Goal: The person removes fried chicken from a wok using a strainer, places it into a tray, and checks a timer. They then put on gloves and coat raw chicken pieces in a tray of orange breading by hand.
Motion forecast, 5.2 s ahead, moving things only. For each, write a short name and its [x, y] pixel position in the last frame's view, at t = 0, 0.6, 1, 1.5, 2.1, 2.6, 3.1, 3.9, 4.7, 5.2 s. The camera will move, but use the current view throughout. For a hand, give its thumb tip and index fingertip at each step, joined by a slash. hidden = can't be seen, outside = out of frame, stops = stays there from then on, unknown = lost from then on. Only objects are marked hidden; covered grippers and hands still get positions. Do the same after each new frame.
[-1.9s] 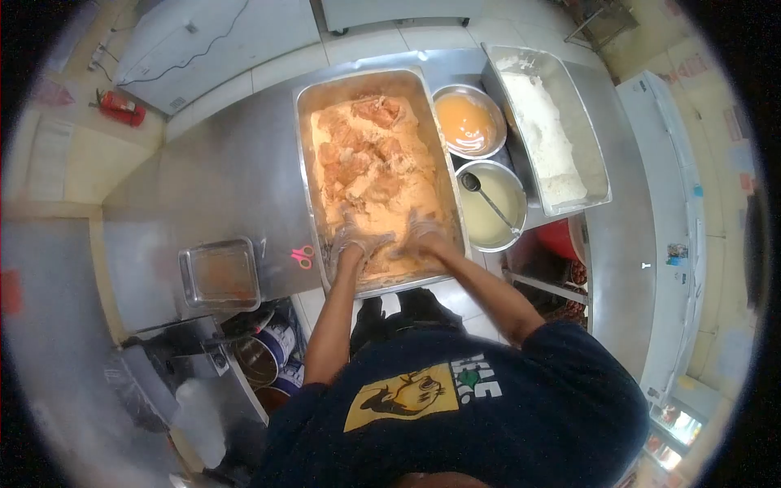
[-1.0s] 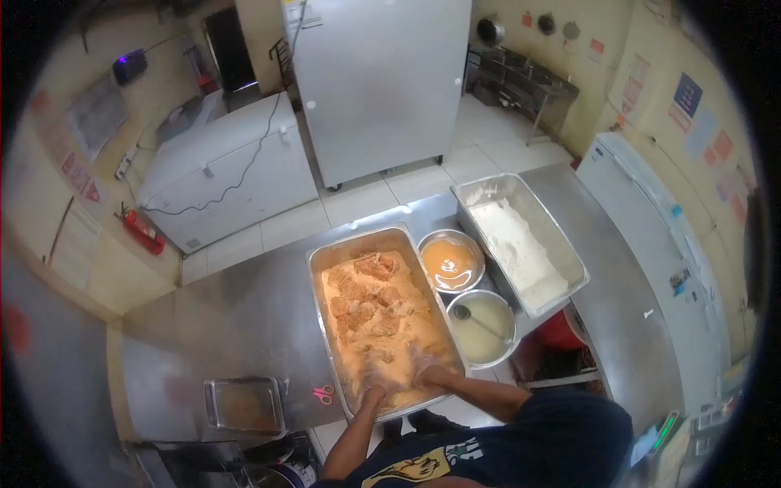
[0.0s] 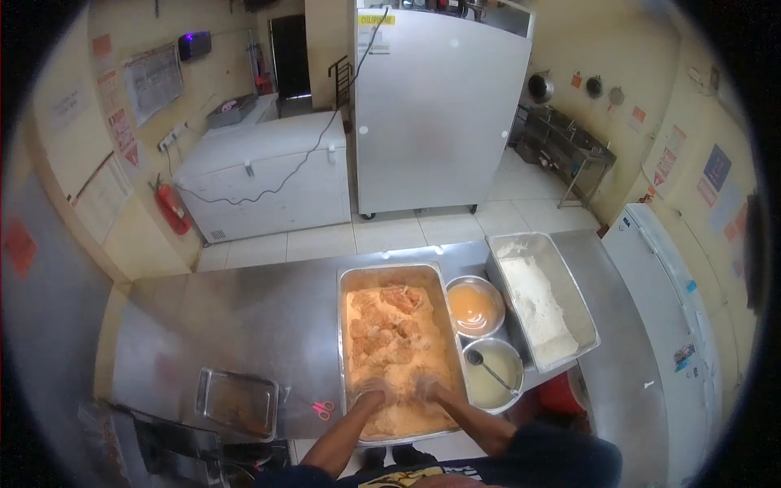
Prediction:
raw chicken pieces in orange breading: [400, 390] [399, 406] [404, 406] [401, 411] [404, 404] [406, 410] [405, 410] [406, 408] [407, 405] [403, 400]
left hand: [396, 395]/[386, 392] [392, 404]/[384, 401] [390, 410]/[379, 395] [399, 418]/[378, 394] [399, 413]/[389, 395] [392, 415]/[378, 381] [393, 416]/[391, 385] [399, 420]/[392, 388] [395, 414]/[392, 391] [395, 408]/[384, 384]
right hand: [419, 395]/[415, 385] [411, 403]/[415, 394] [421, 403]/[422, 387] [416, 405]/[421, 392] [427, 410]/[424, 402] [416, 411]/[420, 389] [416, 405]/[419, 391] [419, 399]/[422, 388] [424, 400]/[422, 397] [425, 390]/[425, 378]

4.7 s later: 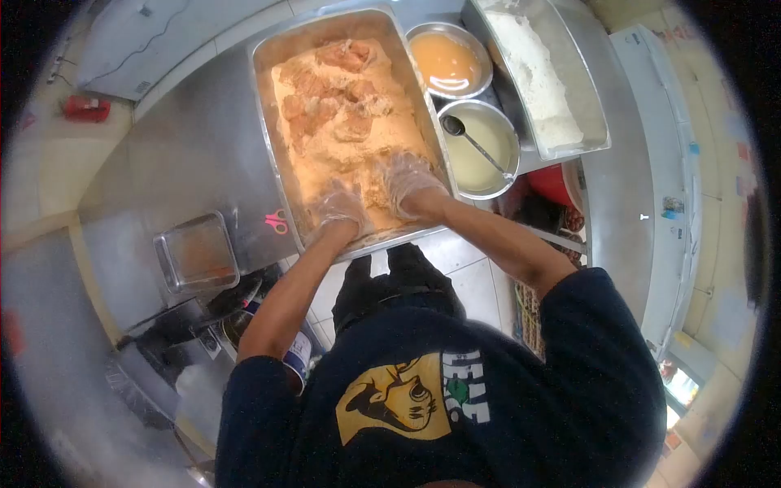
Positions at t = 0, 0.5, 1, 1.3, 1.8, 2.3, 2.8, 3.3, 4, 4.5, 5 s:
raw chicken pieces in orange breading: [372, 195] [365, 190] [370, 196] [367, 204] [362, 213] [368, 198] [374, 206] [368, 221] [355, 132] [361, 158] [357, 132]
left hand: [361, 209]/[352, 178] [356, 202]/[338, 172] [359, 200]/[351, 175] [358, 204]/[347, 187] [348, 191]/[345, 178] [367, 191]/[358, 182] [371, 207]/[355, 187] [375, 205]/[363, 194] [347, 171]/[315, 112] [351, 166]/[308, 154] [321, 120]/[313, 133]
right hand: [393, 187]/[390, 182] [392, 172]/[390, 156] [382, 183]/[373, 158] [389, 189]/[382, 172] [388, 186]/[385, 179] [382, 186]/[380, 167] [386, 198]/[391, 195] [378, 200]/[376, 194] [381, 109]/[381, 87] [377, 146]/[385, 123] [380, 121]/[386, 116]

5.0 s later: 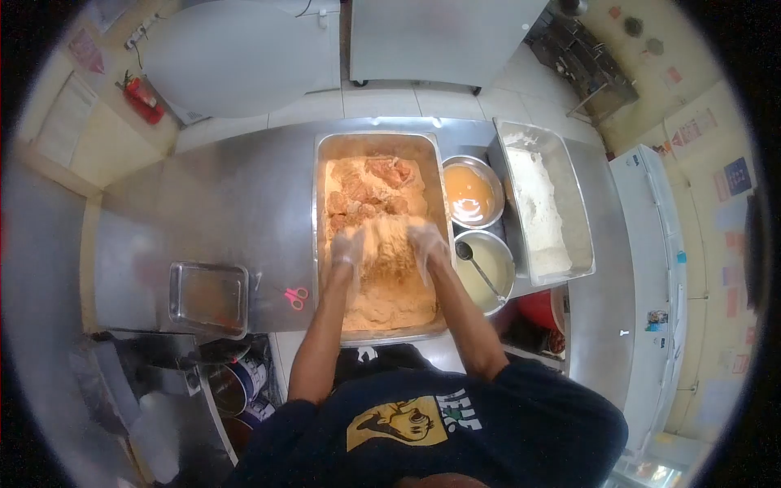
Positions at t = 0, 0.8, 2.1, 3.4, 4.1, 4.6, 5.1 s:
raw chicken pieces in orange breading: [387, 242] [375, 194] [375, 239] [383, 258] [380, 261] [377, 260] [382, 293]
left hand: [364, 225]/[352, 232] [368, 199]/[352, 186] [383, 226]/[348, 203] [377, 259]/[357, 237] [370, 252]/[358, 225] [379, 272]/[347, 239] [373, 300]/[347, 274]
right hand: [406, 236]/[411, 233] [386, 190]/[386, 172] [385, 232]/[391, 225] [399, 254]/[402, 221] [400, 250]/[401, 246] [400, 261]/[399, 236] [394, 284]/[406, 265]

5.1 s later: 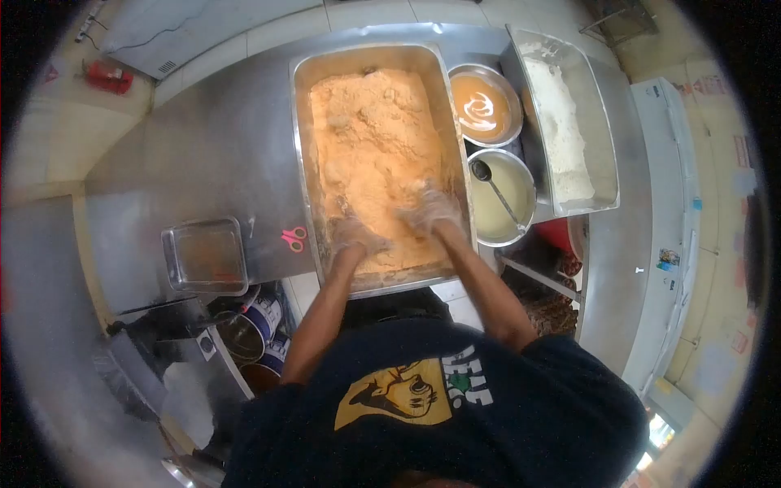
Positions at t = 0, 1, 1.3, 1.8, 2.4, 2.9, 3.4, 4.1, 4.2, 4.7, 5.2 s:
raw chicken pieces in orange breading: [388, 226] [386, 230] [387, 214] [386, 184] [385, 194] [381, 184] [383, 179] [380, 194] [380, 204] [384, 224] [388, 224]
left hand: [378, 235]/[346, 208] [388, 228]/[352, 202] [366, 209]/[343, 171] [372, 196]/[348, 160] [387, 221]/[371, 183] [381, 194]/[361, 171] [372, 175]/[355, 139] [370, 189]/[355, 155] [373, 184]/[352, 156] [381, 200]/[341, 176] [396, 225]/[352, 193]
right hand: [401, 214]/[413, 190] [384, 213]/[408, 198] [390, 200]/[416, 168] [410, 177]/[409, 157] [403, 178]/[406, 160] [401, 182]/[403, 162] [407, 173]/[409, 163] [388, 192]/[410, 162] [391, 195]/[397, 169] [390, 211]/[401, 205] [393, 233]/[404, 210]

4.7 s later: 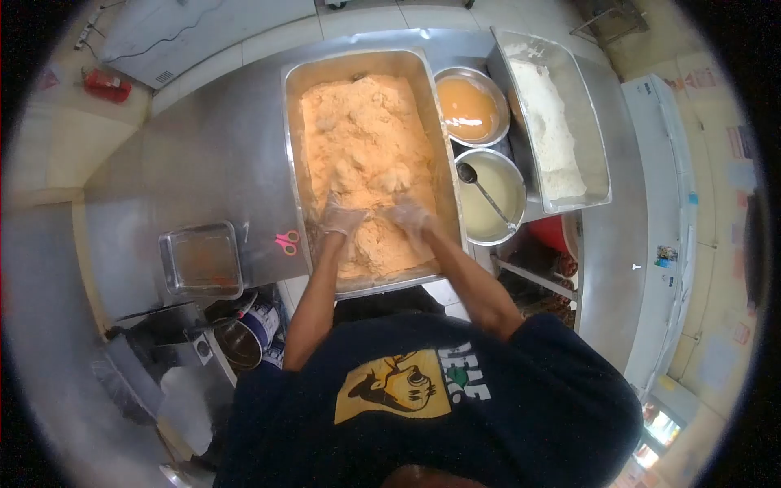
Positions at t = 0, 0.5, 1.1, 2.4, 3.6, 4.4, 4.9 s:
raw chicken pieces in orange breading: [375, 226] [378, 225] [378, 234] [372, 185] [380, 198] [379, 204] [370, 185]
left hand: [371, 202]/[332, 180] [385, 225]/[343, 196] [375, 229]/[344, 204] [364, 204]/[349, 157] [378, 208]/[343, 159] [370, 206]/[327, 169] [358, 186]/[337, 153]
right hand: [380, 212]/[391, 207] [382, 233]/[394, 211] [390, 218]/[398, 220] [383, 182]/[388, 148] [391, 192]/[393, 154] [397, 191]/[396, 179] [385, 186]/[386, 165]

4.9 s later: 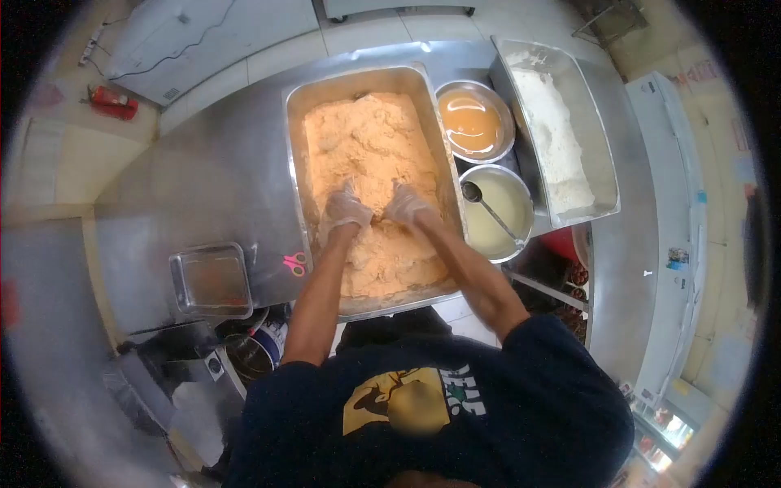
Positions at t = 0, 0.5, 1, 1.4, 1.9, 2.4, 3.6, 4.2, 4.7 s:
raw chicken pieces in orange breading: [376, 205] [363, 125] [366, 128] [379, 136] hidden hidden hidden [355, 135] [361, 147]
left hand: [364, 207]/[342, 174] [354, 151]/[345, 99] [356, 134]/[349, 116] [354, 128]/[350, 112] [438, 146]/[437, 117] [489, 184]/[497, 154] [485, 185]/[496, 146] [356, 152]/[338, 118] [361, 156]/[326, 131]
right hand: [391, 205]/[392, 184] [373, 134]/[379, 93] [372, 126]/[383, 109] [385, 120]/[393, 113] [381, 124]/[396, 115] [408, 122]/[421, 112] [420, 122]/[434, 105] [363, 123]/[358, 103] [382, 133]/[374, 111]

